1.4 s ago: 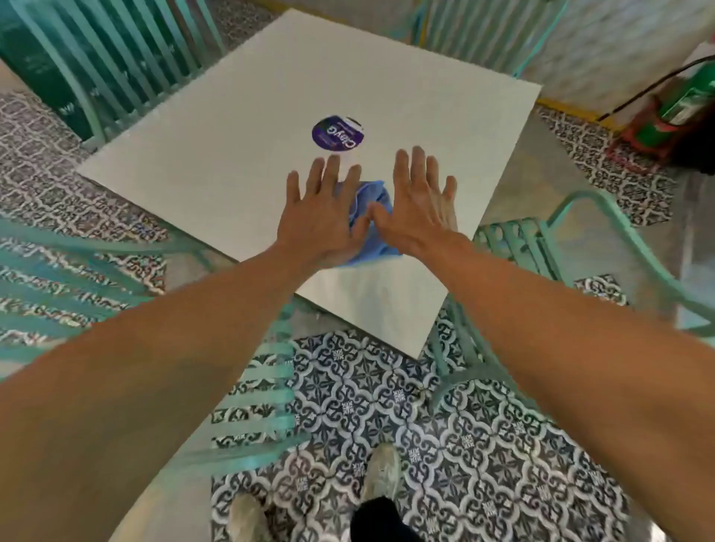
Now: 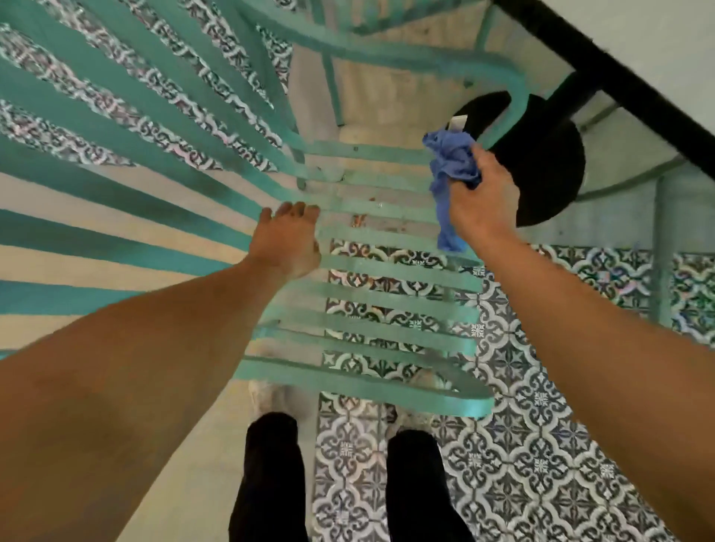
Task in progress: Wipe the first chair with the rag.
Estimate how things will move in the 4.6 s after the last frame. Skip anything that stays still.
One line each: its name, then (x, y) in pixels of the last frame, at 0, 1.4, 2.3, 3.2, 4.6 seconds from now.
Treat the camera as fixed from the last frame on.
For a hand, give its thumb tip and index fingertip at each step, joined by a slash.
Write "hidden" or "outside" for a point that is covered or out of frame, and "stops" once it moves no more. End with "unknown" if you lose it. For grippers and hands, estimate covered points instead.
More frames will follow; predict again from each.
blue rag: (451, 173) (435, 173) (327, 224) (309, 277) (360, 255)
left hand: (311, 244)/(311, 208) (311, 209)/(308, 192) (309, 206)/(308, 192) (314, 205)/(308, 192) (315, 206)/(307, 194)
right hand: (458, 172)/(468, 144) (444, 200)/(446, 185) (306, 238)/(314, 226) (311, 292)/(309, 280) (361, 241)/(381, 242)

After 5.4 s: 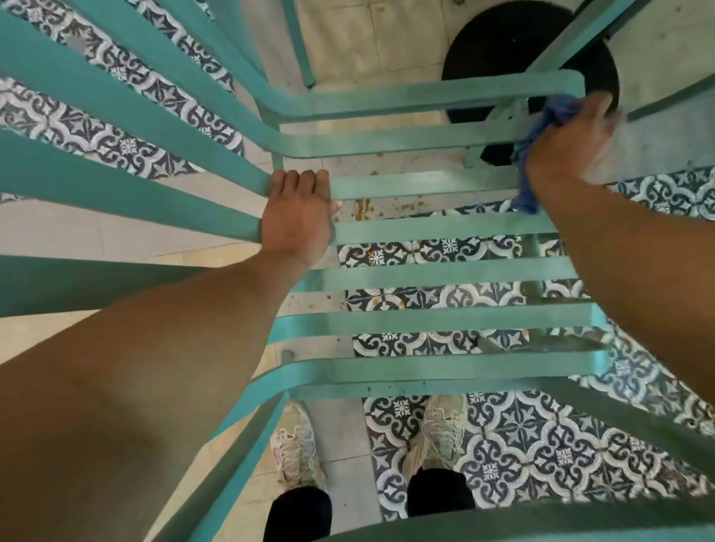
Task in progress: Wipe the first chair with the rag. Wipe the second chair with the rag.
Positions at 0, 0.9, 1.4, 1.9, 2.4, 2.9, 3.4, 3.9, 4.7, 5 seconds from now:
blue rag: (540, 136) (437, 228) outside hidden hidden hidden hidden hidden outside outside
left hand: (329, 202)/(315, 183) (370, 221)/(343, 186) (634, 347)/(609, 253) unknown
right hand: (562, 122)/(591, 110) (456, 260)/(439, 229) outside unknown

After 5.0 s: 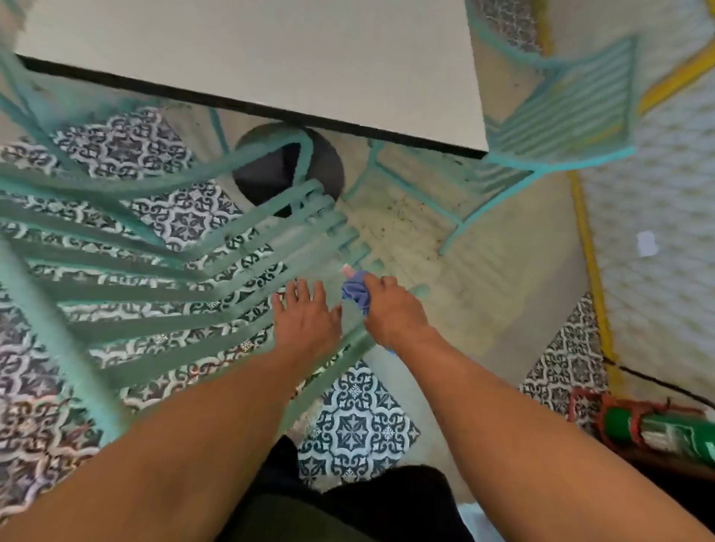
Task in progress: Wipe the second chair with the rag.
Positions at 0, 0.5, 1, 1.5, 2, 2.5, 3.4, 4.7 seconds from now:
blue rag: (356, 291) (262, 231) (259, 212) (177, 254) (289, 198) (319, 223) (273, 289) (349, 291)
left hand: (338, 303)/(315, 278) (248, 292)/(228, 283) (241, 284)/(221, 280) (234, 290)/(220, 284) (242, 284)/(221, 281) stops
right hand: (369, 305)/(364, 273) (278, 241)/(263, 221) (258, 211)/(261, 199) (186, 261)/(182, 245) (289, 208)/(295, 194) (323, 236)/(325, 217) (282, 301)/(275, 285) (358, 301)/(346, 289)

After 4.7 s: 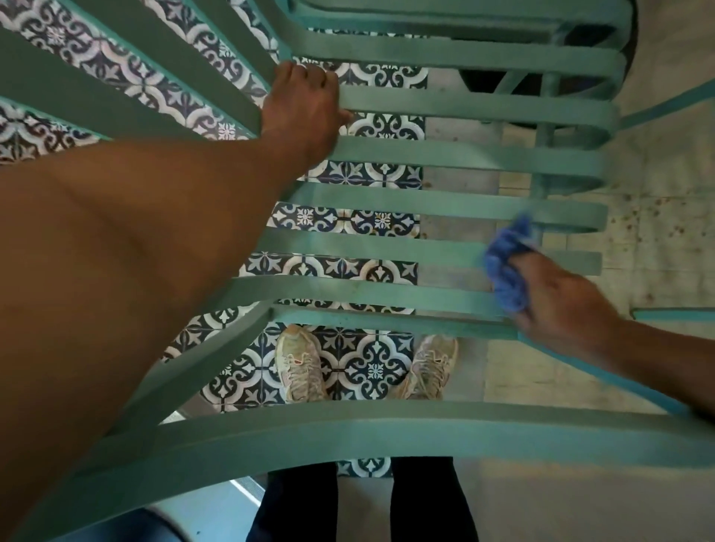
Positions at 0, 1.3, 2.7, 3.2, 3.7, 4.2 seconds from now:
blue rag: (508, 265) (575, 286) (570, 76) (473, 1) (406, 134) (591, 216)
left hand: (353, 108)/(320, 82) (352, 113)/(323, 87) (350, 112)/(323, 77) (349, 113)/(319, 86) (340, 124)/(318, 96) (509, 183)/(494, 113)
right hand: (509, 295)/(505, 258) (576, 302)/(568, 271) (592, 51)/(628, 44) (479, 3)/outside (410, 156)/(419, 119) (609, 253)/(623, 211)

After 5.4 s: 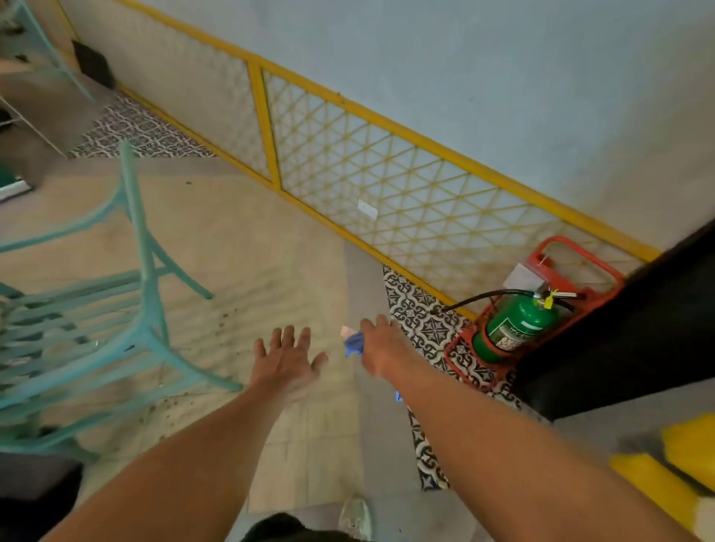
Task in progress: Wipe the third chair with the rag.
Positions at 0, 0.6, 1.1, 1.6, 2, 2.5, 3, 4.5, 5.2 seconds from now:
blue rag: (354, 344) (334, 230) (274, 159) (214, 114) (146, 111) (24, 152) (36, 246) (98, 368) (30, 362)
left hand: (325, 349)/(305, 322) (313, 229)/(299, 222) (258, 162)/(242, 163) (204, 114)/(188, 123) (136, 119)/(122, 131) (23, 162)/(10, 182) (54, 242)/(76, 260) (133, 314)/(153, 323) (133, 314)/(154, 323)
right hand: (368, 355)/(368, 326) (343, 233)/(342, 220) (278, 157)/(276, 148) (220, 112)/(214, 109) (152, 106)/(142, 107) (26, 143)/(13, 154) (27, 239)/(27, 255) (100, 361)/(95, 377) (35, 355)/(15, 374)

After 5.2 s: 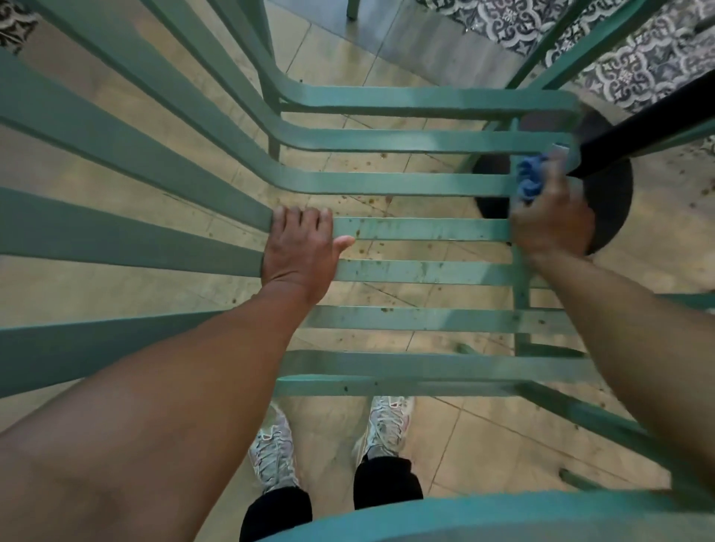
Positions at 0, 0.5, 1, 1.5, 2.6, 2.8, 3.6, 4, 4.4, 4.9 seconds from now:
blue rag: (532, 179) (386, 219) (359, 225) (520, 269) (324, 363) (518, 361) (501, 261) (452, 218) (327, 169) (532, 139)
left hand: (346, 234)/(317, 211) (342, 238)/(316, 214) (327, 239)/(322, 209) (349, 235)/(321, 206) (346, 238)/(317, 222) (347, 238)/(319, 218) (349, 240)/(324, 218) (349, 238)/(325, 207) (333, 235)/(317, 217) (348, 233)/(326, 205)
right hand: (524, 191)/(555, 152) (394, 230)/(403, 205) (340, 227)/(363, 219) (499, 276)/(517, 262) (334, 379)/(314, 350) (518, 376)/(509, 350) (518, 245)/(543, 234) (458, 196)/(466, 182) (331, 150)/(337, 139) (561, 110)/(581, 97)

